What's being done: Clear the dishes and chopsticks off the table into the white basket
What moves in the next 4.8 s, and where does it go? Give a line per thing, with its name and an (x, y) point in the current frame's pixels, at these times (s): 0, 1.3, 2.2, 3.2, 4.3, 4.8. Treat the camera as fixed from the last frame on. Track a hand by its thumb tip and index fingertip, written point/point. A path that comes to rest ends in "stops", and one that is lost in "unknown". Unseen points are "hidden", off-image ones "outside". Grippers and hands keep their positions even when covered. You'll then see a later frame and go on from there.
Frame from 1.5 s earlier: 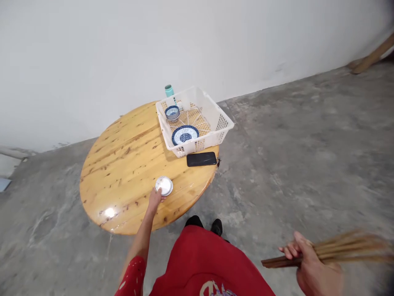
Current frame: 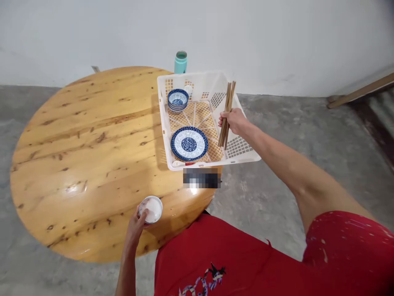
bundle of wooden chopsticks: (227, 115) (219, 121) (218, 141) stops
right hand: (220, 115)/(222, 115) (211, 127)/(212, 126) (213, 141)/(217, 140) (215, 142)/(218, 140) (215, 141)/(219, 139) (213, 143)/(215, 141)

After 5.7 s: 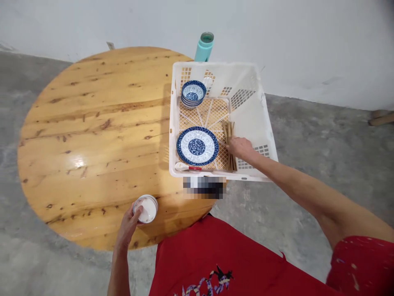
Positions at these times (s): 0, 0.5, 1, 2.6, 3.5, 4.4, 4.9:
stack of small white dishes: (146, 209) (145, 209) (146, 172) (223, 103) (222, 99) (221, 102) (221, 102)
left hand: (144, 207)/(143, 204) (144, 208)/(143, 205) (144, 170)/(139, 162) (217, 110)/(208, 109) (131, 178)/(130, 176) (167, 169)/(167, 160) (163, 198)/(164, 189)
right hand: (224, 146)/(231, 143) (235, 142)/(238, 136) (213, 152)/(199, 148) (218, 113)/(218, 109) (219, 108)/(224, 102) unknown

